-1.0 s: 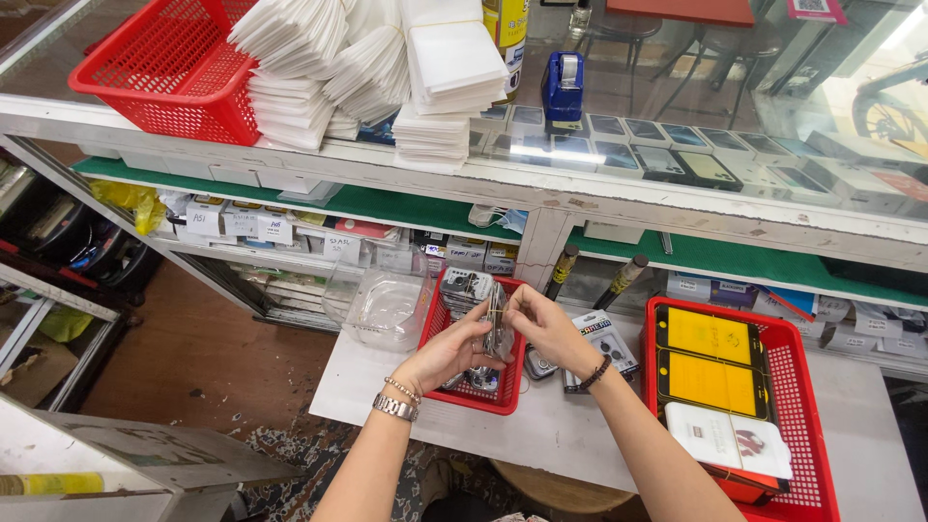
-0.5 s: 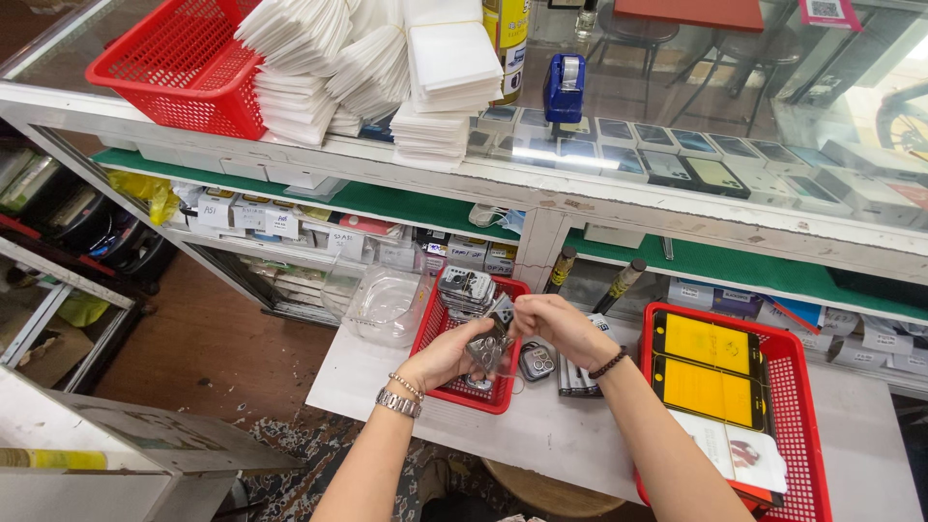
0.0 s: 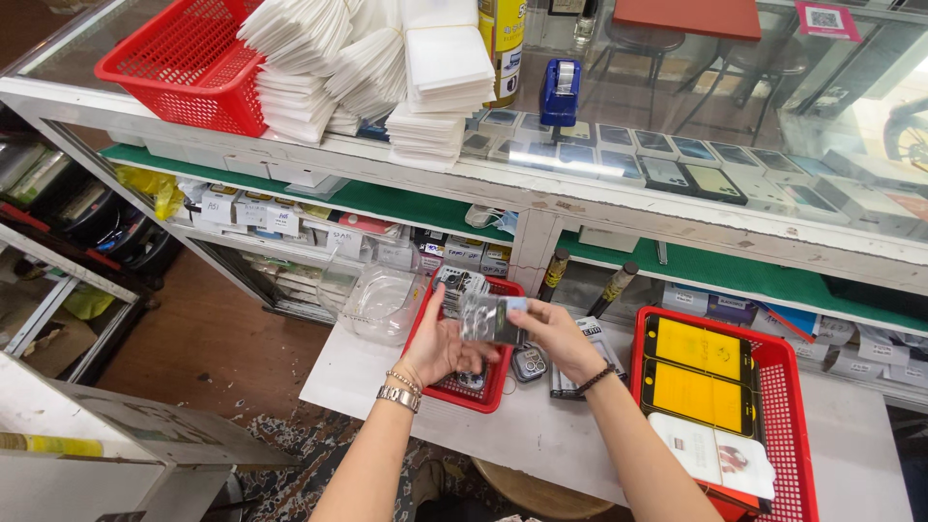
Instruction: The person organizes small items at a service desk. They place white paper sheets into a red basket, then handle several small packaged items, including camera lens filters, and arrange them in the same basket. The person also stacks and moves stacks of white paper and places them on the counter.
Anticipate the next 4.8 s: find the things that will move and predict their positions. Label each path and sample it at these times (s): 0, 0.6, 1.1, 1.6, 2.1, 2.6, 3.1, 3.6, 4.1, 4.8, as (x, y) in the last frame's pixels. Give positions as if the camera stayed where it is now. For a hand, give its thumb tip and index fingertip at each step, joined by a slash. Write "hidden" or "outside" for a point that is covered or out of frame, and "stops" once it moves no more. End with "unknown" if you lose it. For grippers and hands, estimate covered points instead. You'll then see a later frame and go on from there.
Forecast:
bundle of lens protector packets: (490, 319) (484, 321) (485, 320) (482, 320) (495, 317) (500, 320) (488, 313) (478, 311) (471, 310) (495, 321)
left hand: (441, 286)/(495, 335) (497, 329)/(496, 312) (487, 329)/(485, 311) (479, 320)/(493, 310) (498, 327)/(496, 306) (494, 322)/(496, 308) (486, 316)/(485, 299) (480, 311)/(480, 298) (471, 303)/(474, 298) (448, 288)/(484, 299)
right hand: (513, 313)/(501, 312) (509, 311)/(513, 308) (539, 304)/(535, 294) (572, 294)/(564, 282) (528, 311)/(520, 301) (534, 312)/(524, 296) (544, 304)/(534, 287) (555, 297)/(547, 286) (565, 295)/(555, 282) (531, 307)/(524, 292)

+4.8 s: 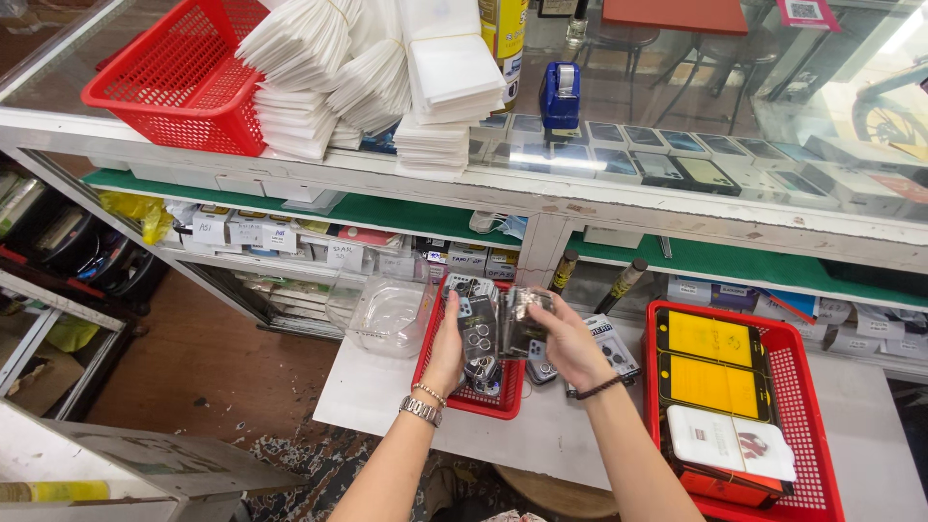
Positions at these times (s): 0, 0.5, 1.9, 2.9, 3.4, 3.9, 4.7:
bundle of lens protector packets: (500, 323) (510, 322) (510, 309) (528, 320) (510, 351) (405, 266) (420, 312)
small clear camera lens case: (478, 362) (478, 362) (478, 362) (478, 362) (478, 362) (478, 362) (482, 320)
left hand: (452, 294)/(487, 303) (520, 330)/(513, 301) (507, 323)/(514, 333) (537, 339)/(540, 316) (524, 367)/(518, 355) (420, 283)/(402, 263) (482, 315)/(489, 308)
right hand: (536, 307)/(527, 292) (510, 313)/(535, 284) (517, 338)/(519, 333) (566, 323)/(553, 294) (510, 356)/(508, 342) (556, 324)/(554, 314) (486, 350)/(510, 311)

